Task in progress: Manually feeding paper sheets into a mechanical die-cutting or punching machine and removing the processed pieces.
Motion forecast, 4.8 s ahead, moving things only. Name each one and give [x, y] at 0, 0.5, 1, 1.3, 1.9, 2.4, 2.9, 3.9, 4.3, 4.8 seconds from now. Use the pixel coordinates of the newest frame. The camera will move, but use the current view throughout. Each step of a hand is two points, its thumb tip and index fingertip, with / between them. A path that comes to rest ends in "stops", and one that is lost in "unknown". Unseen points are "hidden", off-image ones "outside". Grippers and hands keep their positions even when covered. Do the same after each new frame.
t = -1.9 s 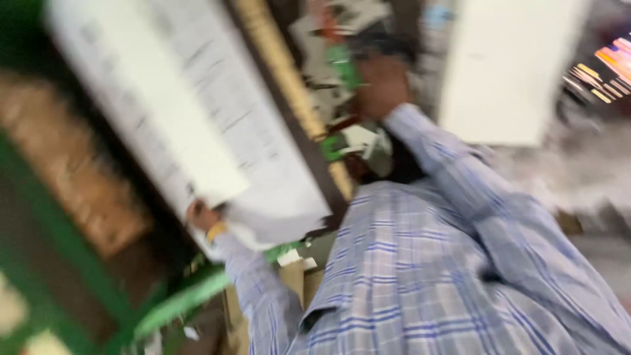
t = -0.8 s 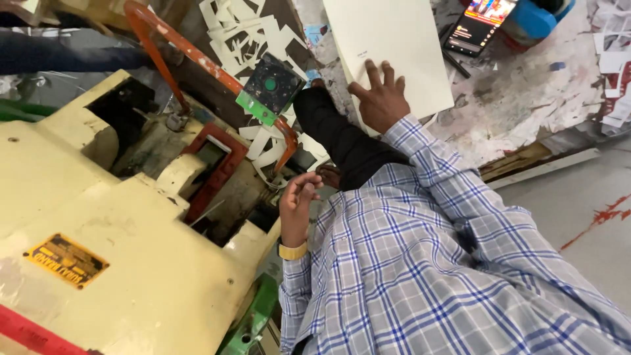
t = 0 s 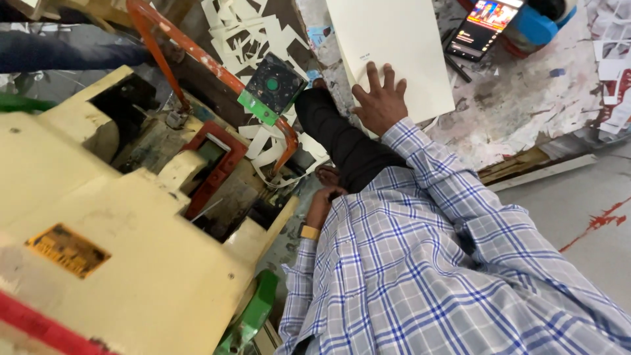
long cream paper sheet: hidden hidden hidden [369, 50] [101, 240] [150, 219] [122, 217] hidden hidden hidden
left hand: [345, 198]/[347, 195] [341, 202]/[343, 195] [340, 158]/[340, 142] [355, 115]/[363, 116] [71, 293]/[55, 278] [177, 271]/[170, 275] [177, 274]/[172, 278] [297, 264]/[300, 247] [320, 201]/[323, 190] [324, 203]/[328, 191]
right hand: [355, 113]/[357, 91] [358, 111]/[352, 97] [360, 107]/[352, 100] [349, 97]/[346, 92] [332, 204]/[330, 205] [332, 200]/[330, 198] [267, 132]/[253, 111] [356, 114]/[354, 95] [361, 113]/[356, 95] [363, 115]/[360, 93]

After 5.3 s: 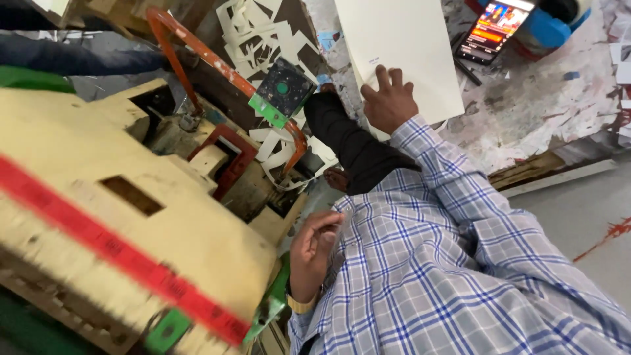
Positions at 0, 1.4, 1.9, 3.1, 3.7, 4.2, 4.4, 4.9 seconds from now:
long cream paper sheet: hidden [290, 66] [132, 144] [147, 199] [146, 199] [144, 194] [134, 187] [90, 176]
left hand: [331, 232]/[338, 218] [239, 128]/[238, 112] [153, 267]/[146, 260] [185, 262]/[178, 267] [180, 266]/[178, 263] [193, 256]/[185, 261] [198, 257]/[193, 260] [180, 264]/[177, 265]
right hand: [367, 110]/[364, 93] [401, 83]/[402, 66] [322, 153]/[315, 148] [277, 128]/[265, 115] [171, 193]/[174, 159] [151, 205]/[155, 191] [148, 204]/[148, 192] [206, 180]/[188, 173]

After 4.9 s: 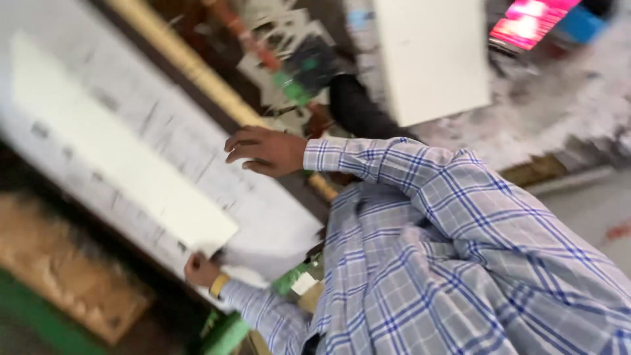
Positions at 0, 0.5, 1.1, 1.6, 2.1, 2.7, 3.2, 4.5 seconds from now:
long cream paper sheet: [118, 153] [146, 163] hidden hidden hidden hidden [183, 148] hidden
left hand: [195, 249]/[191, 250] [221, 253]/[219, 253] unknown
right hand: [244, 162]/[229, 154] [327, 110]/[321, 87] [403, 113]/[415, 89] [407, 114]/[411, 91] [415, 105]/[410, 91] [416, 106]/[412, 88] [419, 103]/[414, 86] [349, 147]/[341, 141]

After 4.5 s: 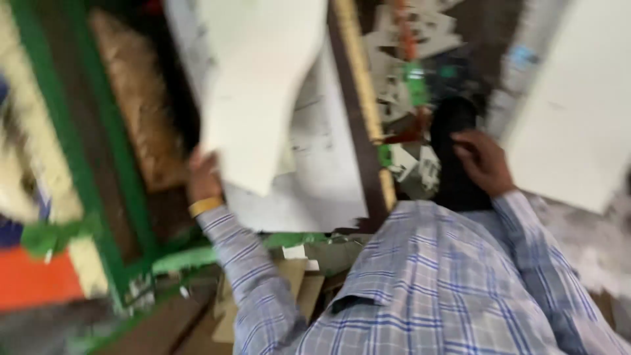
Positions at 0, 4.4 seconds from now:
stack of long cream paper sheets: [577, 108] [559, 43]
left hand: [212, 153]/[210, 144] outside
right hand: [458, 148]/[456, 137] outside

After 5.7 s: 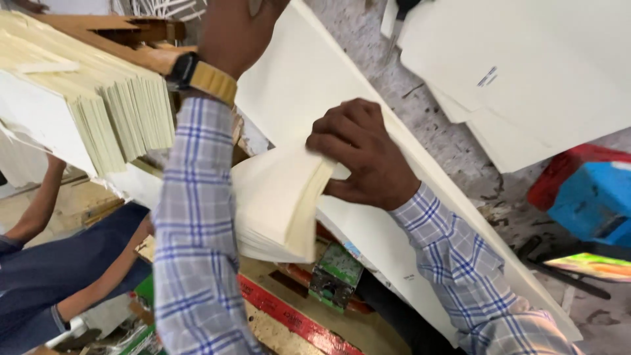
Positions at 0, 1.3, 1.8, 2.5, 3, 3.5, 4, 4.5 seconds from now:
stack of long cream paper sheets: [370, 187] [439, 163] [424, 243] [389, 354] [401, 307] [394, 337] outside outside
right hand: [304, 182]/[311, 143] [337, 165]/[345, 89] [385, 176]/[447, 124] outside [497, 324]/[551, 321] [479, 329]/[546, 317] [497, 343]/[520, 324] outside/[498, 323]

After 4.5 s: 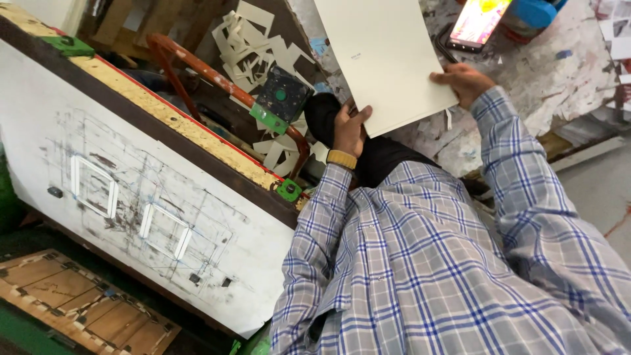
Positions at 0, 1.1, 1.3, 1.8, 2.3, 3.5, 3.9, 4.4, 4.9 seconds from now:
stack of long cream paper sheets: [385, 57] [368, 51] [377, 51] stops
long cream paper sheet: hidden hidden hidden hidden hidden [369, 47] [262, 64] [150, 248] [178, 237]
left hand: [370, 106]/[359, 95] [329, 97]/[337, 96] [316, 98]/[319, 95] [286, 102]/[289, 92] [291, 99]/[294, 89] [323, 93]/[339, 90] [242, 99]/[228, 88] [143, 324]/[137, 319] [203, 288]/[197, 289]
right hand: [431, 73]/[430, 75] [372, 76]/[406, 39] [341, 92]/[352, 70] [337, 83]/[331, 72] [333, 83]/[324, 67] [324, 81]/[328, 76] [304, 77]/[298, 68] [278, 143]/[274, 136] [278, 138]/[268, 128]

